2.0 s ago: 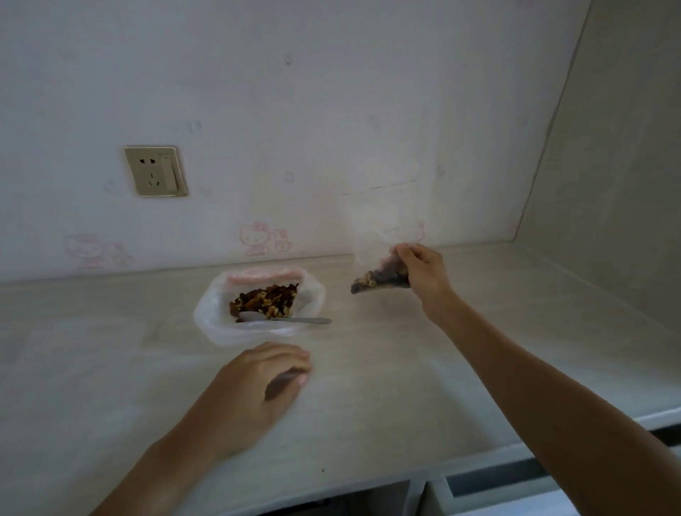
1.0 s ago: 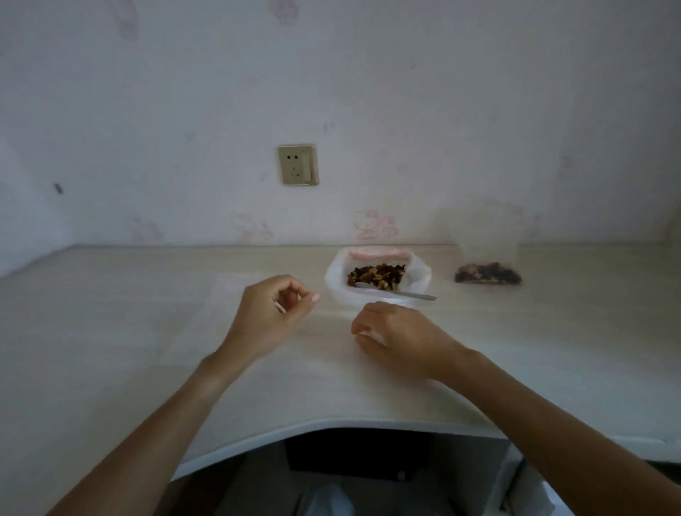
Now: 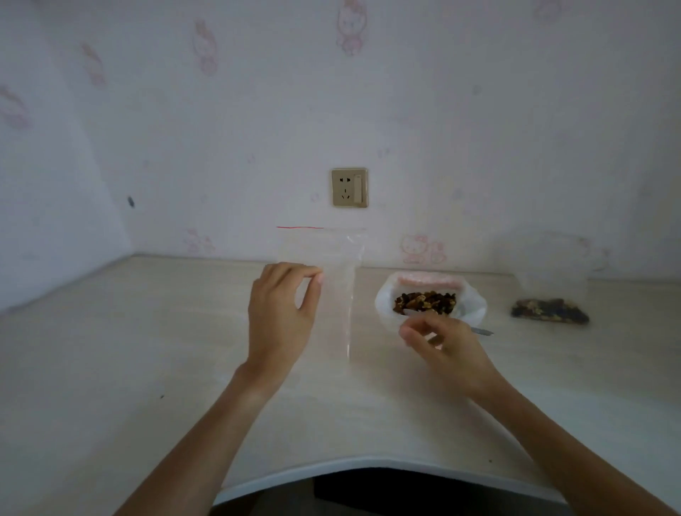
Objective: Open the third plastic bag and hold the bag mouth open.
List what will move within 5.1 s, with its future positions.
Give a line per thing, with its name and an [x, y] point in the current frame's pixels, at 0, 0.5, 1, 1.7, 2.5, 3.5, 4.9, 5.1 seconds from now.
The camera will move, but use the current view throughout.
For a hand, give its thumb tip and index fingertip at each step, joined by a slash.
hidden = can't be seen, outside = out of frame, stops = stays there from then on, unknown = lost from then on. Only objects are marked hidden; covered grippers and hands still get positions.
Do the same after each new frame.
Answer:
clear zip bag with red seal line: [317, 298] [444, 320] [444, 320] [437, 306] [455, 284] [451, 292] [441, 285] [440, 294]
left hand: [317, 277]/[318, 275] [413, 246]/[378, 239] [420, 267]/[413, 270] [402, 256]/[396, 251] [426, 264]/[439, 271] [414, 294]/[418, 289] [404, 291]/[398, 295] [403, 303]/[391, 301]
right hand: [403, 330]/[400, 336] [472, 281]/[455, 282] [440, 282]/[450, 267] [488, 270]/[486, 271] [496, 268]/[472, 266] [488, 293]/[483, 288] [486, 295]/[485, 302] [478, 307]/[480, 305]

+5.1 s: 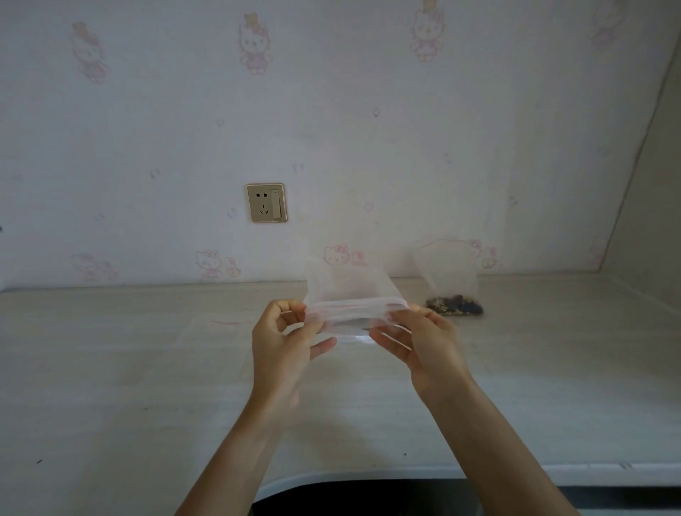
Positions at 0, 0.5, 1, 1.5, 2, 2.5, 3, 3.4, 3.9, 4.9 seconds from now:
clear zip bag with red seal line: [353, 302] [358, 318] [359, 337] [365, 335] [360, 337] [361, 349] [361, 355] [359, 370] [352, 379] [363, 382]
left hand: [320, 314]/[308, 314] [320, 317]/[319, 311] [324, 315]/[341, 316] [366, 340]/[355, 349] [337, 325]/[313, 342] [321, 337]/[332, 322] [358, 366]/[353, 341] [320, 372]/[345, 371] [351, 406]/[326, 378] [342, 354]/[327, 352]
right hand: [387, 311]/[390, 309] [383, 323]/[385, 318] [387, 321]/[382, 328] [391, 311]/[370, 320] [381, 327]/[376, 331] [399, 339]/[395, 339] [391, 340]/[368, 346] [381, 369]/[373, 377] [367, 391]/[381, 376] [386, 340]/[394, 344]

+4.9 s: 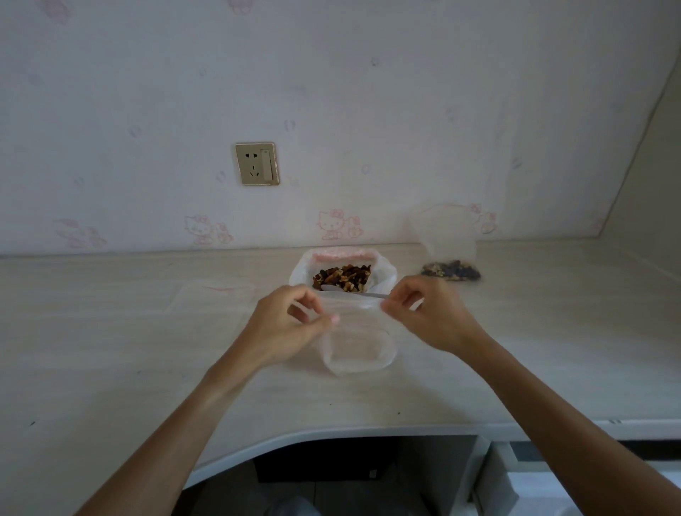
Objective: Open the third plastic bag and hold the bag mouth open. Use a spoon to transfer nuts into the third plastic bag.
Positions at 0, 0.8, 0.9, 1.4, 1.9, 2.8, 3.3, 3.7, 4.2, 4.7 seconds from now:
metal spoon: [364, 294] [355, 271] [349, 270] [376, 270] [362, 277] [368, 275] [386, 272] [398, 321] [391, 315] [378, 273]
left hand: [337, 318]/[321, 316] [322, 263]/[316, 258] [315, 264]/[320, 265] [308, 261]/[314, 260] [310, 261]/[315, 263] [314, 260]/[311, 251] [316, 287]/[316, 291] [336, 324]/[335, 329] [336, 311]/[335, 317] [304, 264]/[292, 275]
right hand: [381, 304]/[390, 308] [367, 254]/[366, 262] [361, 257]/[357, 266] [385, 248]/[378, 267] [372, 261]/[365, 271] [383, 259]/[373, 270] [410, 253]/[400, 266] [425, 293]/[415, 307] [410, 296]/[401, 303] [410, 252]/[399, 266]

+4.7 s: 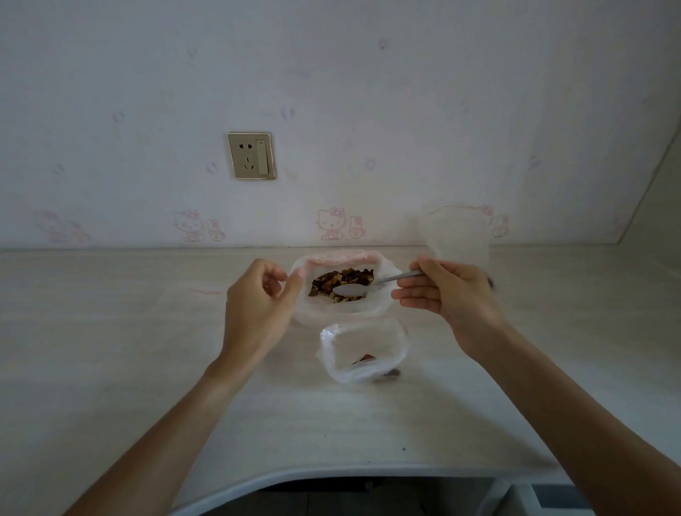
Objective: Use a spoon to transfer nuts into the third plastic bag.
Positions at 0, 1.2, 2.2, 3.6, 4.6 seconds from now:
metal spoon: [383, 281] [368, 286] [396, 272] [385, 274] [355, 290]
left hand: [300, 270]/[286, 281] [319, 292]/[311, 269] [303, 284]/[286, 286] [290, 270]/[279, 290] [312, 279]/[316, 276]
right hand: [420, 258]/[407, 273] [383, 272]/[377, 280] [427, 250]/[416, 265] [421, 254]/[408, 266] [373, 284]/[369, 283]

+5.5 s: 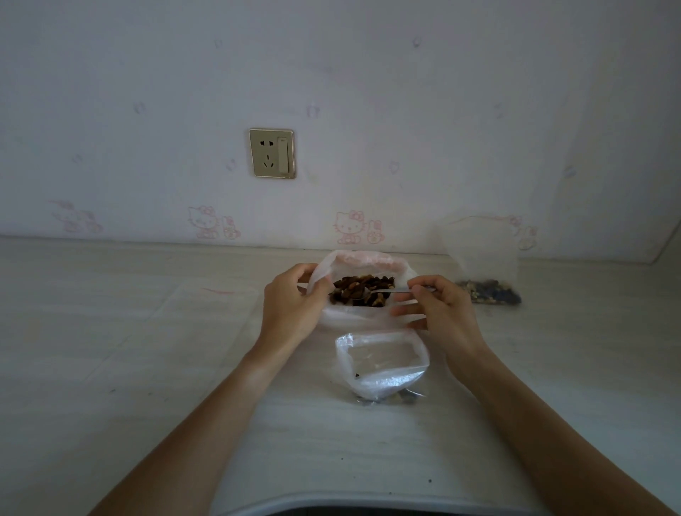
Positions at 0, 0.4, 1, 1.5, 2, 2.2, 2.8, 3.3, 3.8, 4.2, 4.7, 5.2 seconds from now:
clear zip bag with red seal line: [382, 365] [382, 365] [384, 370] [380, 363] [376, 365] [376, 365] [376, 365] [376, 365] [376, 365] [376, 369] [369, 365] [367, 359]
metal spoon: [393, 290] [420, 282] [447, 353] [442, 329] [395, 283] [378, 292] [375, 290] [388, 283] [425, 287] [428, 337] [420, 326] [382, 280]
left hand: [328, 273]/[328, 268] [329, 277]/[320, 269] [351, 336]/[352, 345] [340, 324]/[339, 342] [331, 259]/[306, 261] [334, 267]/[328, 278] [327, 275]/[328, 264] [325, 272]/[327, 265] [349, 295]/[333, 308] [359, 333]/[364, 340] [350, 324]/[355, 330] [326, 261]/[302, 265]
right hand: [419, 289]/[408, 288] [461, 278]/[447, 278] [489, 337]/[472, 342] [490, 319]/[472, 317] [424, 265]/[416, 272] [396, 275]/[389, 283] [387, 287]/[380, 284] [415, 277]/[407, 277] [465, 276]/[455, 276] [466, 316]/[453, 320] [465, 311]/[447, 310] [412, 266]/[403, 272]

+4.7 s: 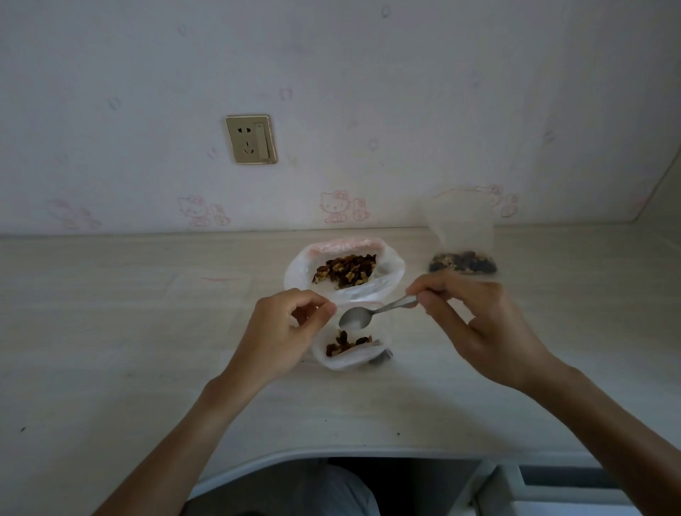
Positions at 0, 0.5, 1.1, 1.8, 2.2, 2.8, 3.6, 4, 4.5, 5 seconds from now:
metal spoon: [385, 309] [361, 262] [354, 271] [362, 268] [381, 265] [387, 303] [376, 297] [377, 267] [384, 278] [376, 270]
left hand: [330, 306]/[335, 311] [306, 248]/[286, 252] [313, 256]/[319, 250] [317, 257]/[318, 246] [313, 254]/[310, 239] [323, 299]/[318, 313] [310, 300]/[317, 314] [297, 253]/[281, 265] [330, 298]/[312, 266] [331, 304]/[317, 269]
right hand: [424, 294]/[410, 293] [389, 247]/[381, 252] [367, 261]/[361, 263] [381, 260]/[374, 262] [406, 260]/[401, 260] [419, 284]/[408, 287] [420, 281]/[408, 280] [402, 254]/[395, 260] [403, 260]/[400, 267] [389, 257]/[383, 263]

